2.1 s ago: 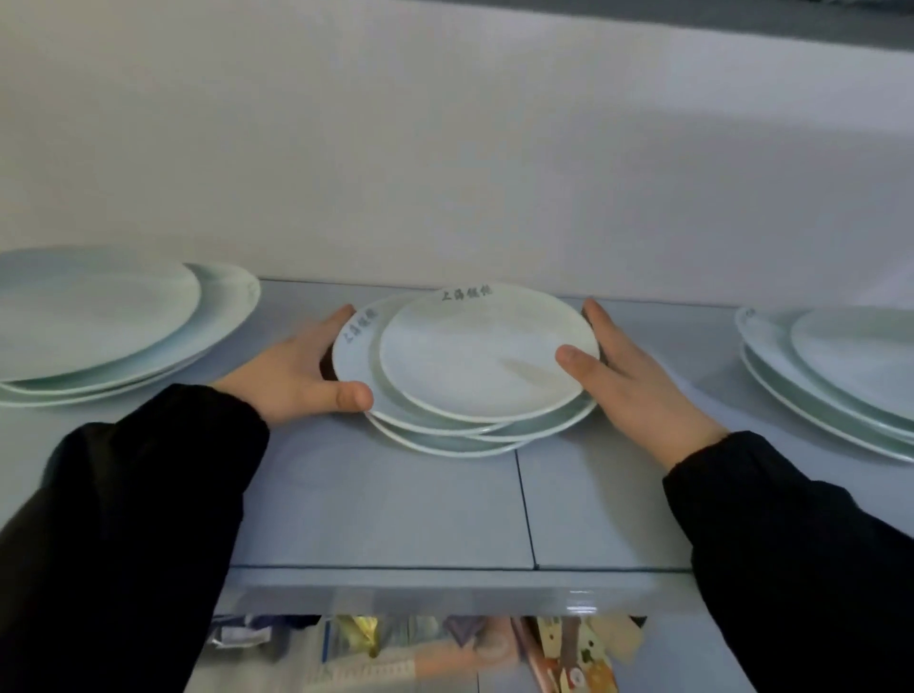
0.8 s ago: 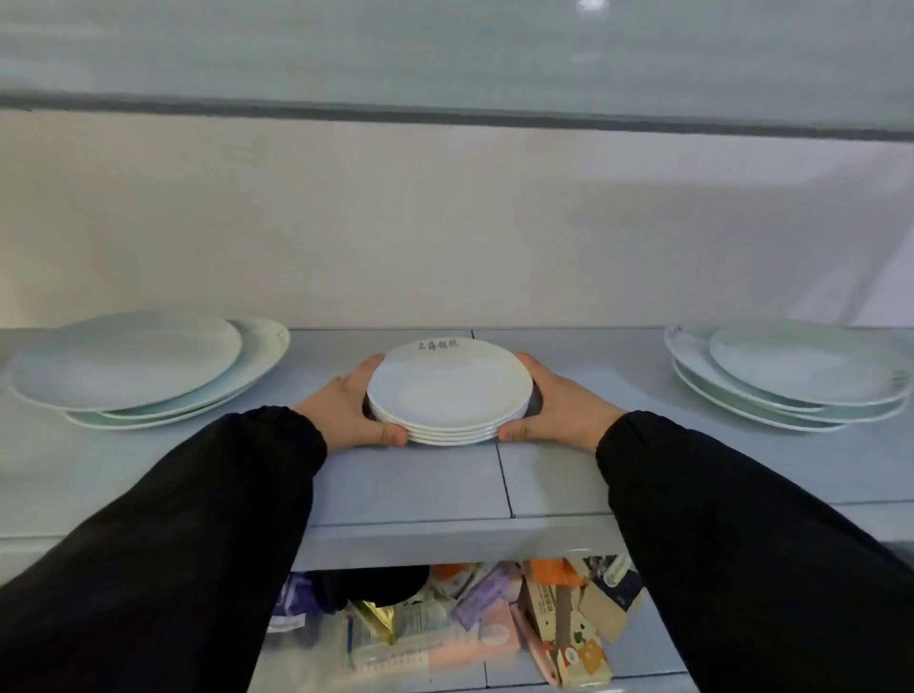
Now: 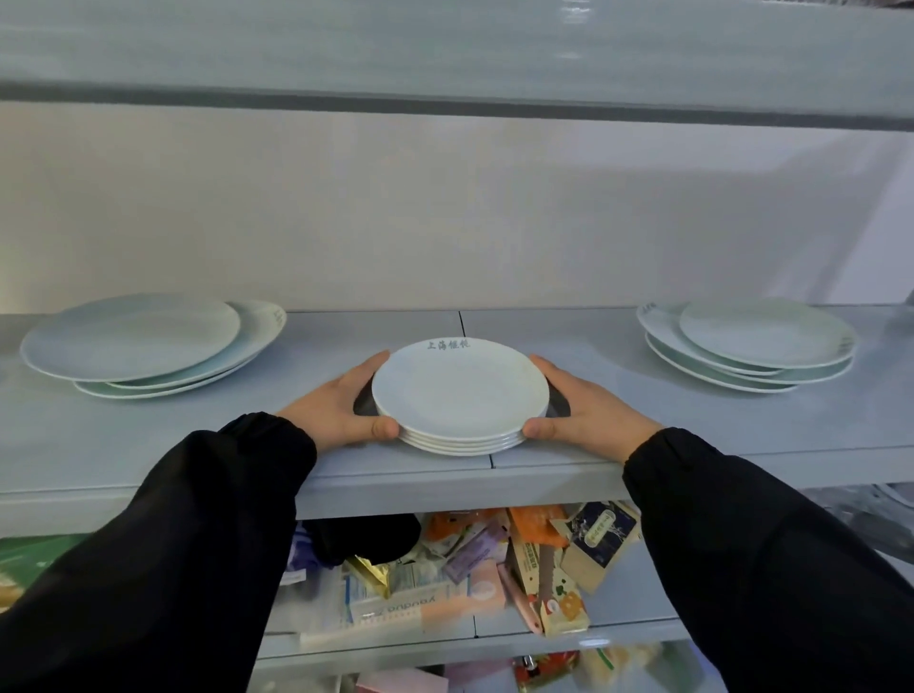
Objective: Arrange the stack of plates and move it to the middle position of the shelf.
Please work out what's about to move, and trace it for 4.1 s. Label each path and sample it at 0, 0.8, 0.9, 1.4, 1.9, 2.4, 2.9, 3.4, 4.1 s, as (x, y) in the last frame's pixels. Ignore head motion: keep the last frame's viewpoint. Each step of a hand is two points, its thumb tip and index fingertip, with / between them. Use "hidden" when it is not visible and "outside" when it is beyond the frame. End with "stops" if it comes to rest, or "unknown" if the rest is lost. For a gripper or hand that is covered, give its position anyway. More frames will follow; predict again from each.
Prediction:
left hand: (406, 431)/(395, 349) (411, 433)/(405, 357) (412, 431)/(405, 356) (418, 443)/(400, 351) (419, 439)/(398, 349) (416, 434)/(394, 347) (451, 365)/(410, 303) (731, 331)/(676, 275) (656, 330)/(640, 306)
right hand: (517, 425)/(509, 357) (519, 436)/(517, 365) (519, 436)/(517, 364) (512, 449)/(518, 364) (513, 446)/(521, 356) (513, 445)/(519, 358) (604, 421)/(605, 317) (892, 343)/outside (854, 329)/(840, 292)

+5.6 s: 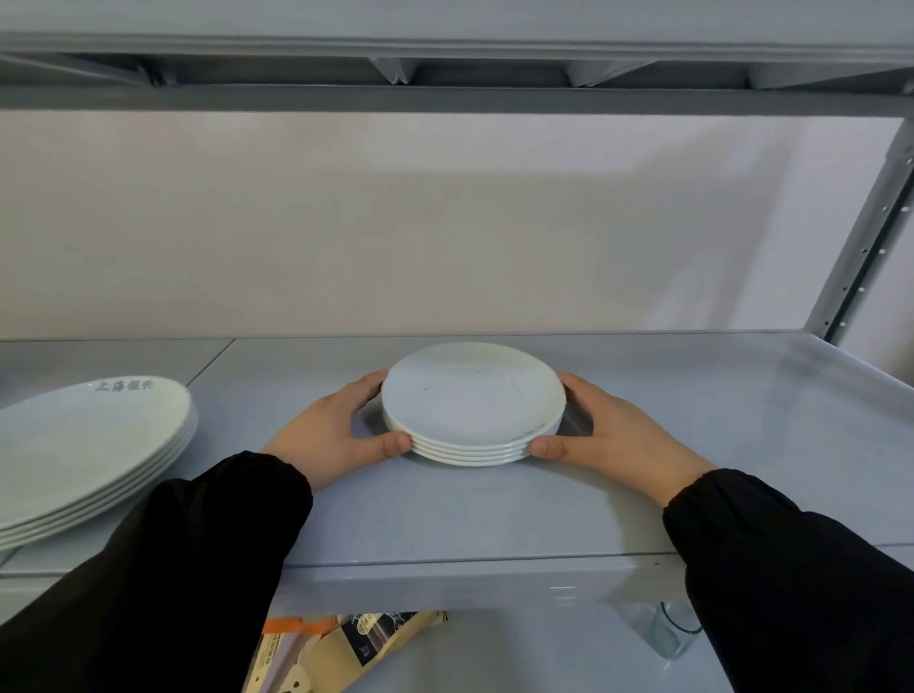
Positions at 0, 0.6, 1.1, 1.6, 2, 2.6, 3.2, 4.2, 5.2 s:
stack of small white plates: (473, 402) (468, 410) (384, 448) (363, 448) (359, 448) (362, 449) (350, 433) stops
left hand: (414, 442)/(409, 372) (413, 455)/(395, 374) (319, 531)/(290, 414) (295, 540)/(255, 418) (288, 537)/(243, 417) (288, 536)/(250, 419) (226, 477)/(221, 367) outside outside
right hand: (528, 445)/(535, 373) (527, 458)/(531, 378) (437, 522)/(450, 409) (394, 521)/(427, 407) (397, 522)/(426, 409) (399, 522)/(429, 409) (401, 425)/(431, 370) outside outside

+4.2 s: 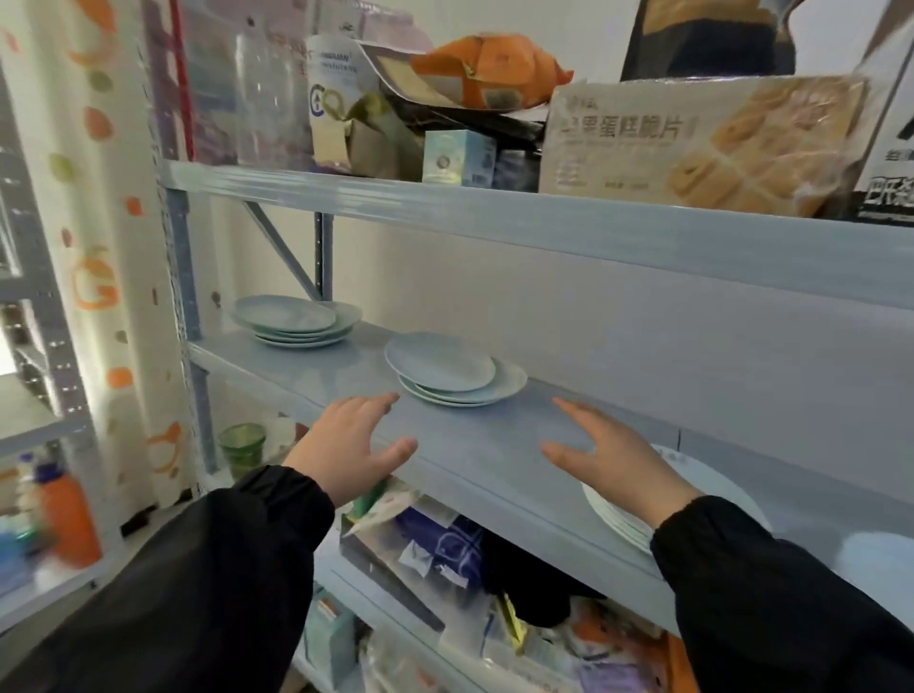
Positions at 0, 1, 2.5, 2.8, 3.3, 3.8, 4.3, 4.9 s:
stack of three large pale plates: (451, 369) (451, 369) (456, 386) (463, 389) (469, 410) (475, 422) (487, 427) (491, 425)
left hand: (416, 434)/(399, 383) (426, 392)/(413, 358) (403, 391)/(429, 358) (410, 391)/(424, 352) (402, 405)/(422, 366) (405, 426)/(422, 383) stops
right hand: (544, 443)/(554, 393) (512, 407)/(522, 360) (455, 406)/(487, 371) (450, 402)/(497, 374) (455, 427)/(515, 398) (460, 441)/(518, 414) (468, 446)/(520, 420) (475, 450)/(523, 427)

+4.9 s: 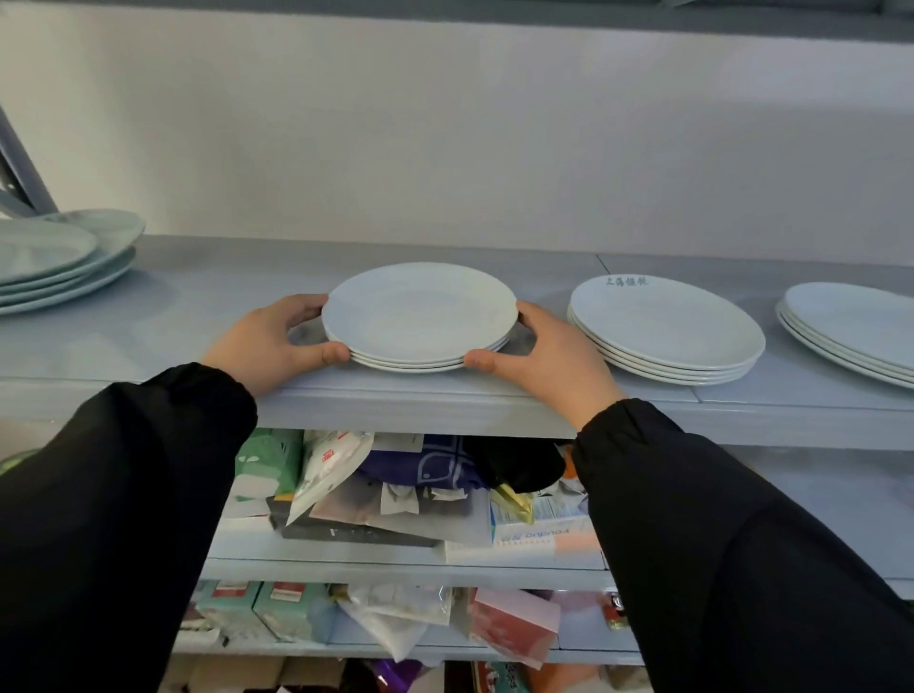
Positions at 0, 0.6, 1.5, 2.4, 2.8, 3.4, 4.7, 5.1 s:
stack of four large pale plates: (60, 257) (60, 257) (60, 257) (3, 263) (47, 271) (39, 277) (108, 282) (168, 298)
left hand: (351, 350)/(335, 297) (322, 316)/(320, 300) (125, 244)/(132, 233) outside outside outside outside/(13, 258) (44, 335)/(75, 266)
right hand: (467, 351)/(497, 301) (487, 336)/(499, 311) (308, 239)/(325, 221) (44, 225)/(103, 217) (103, 247)/(110, 236) (90, 232)/(118, 257) (131, 314)/(144, 246) (142, 336)/(208, 264)

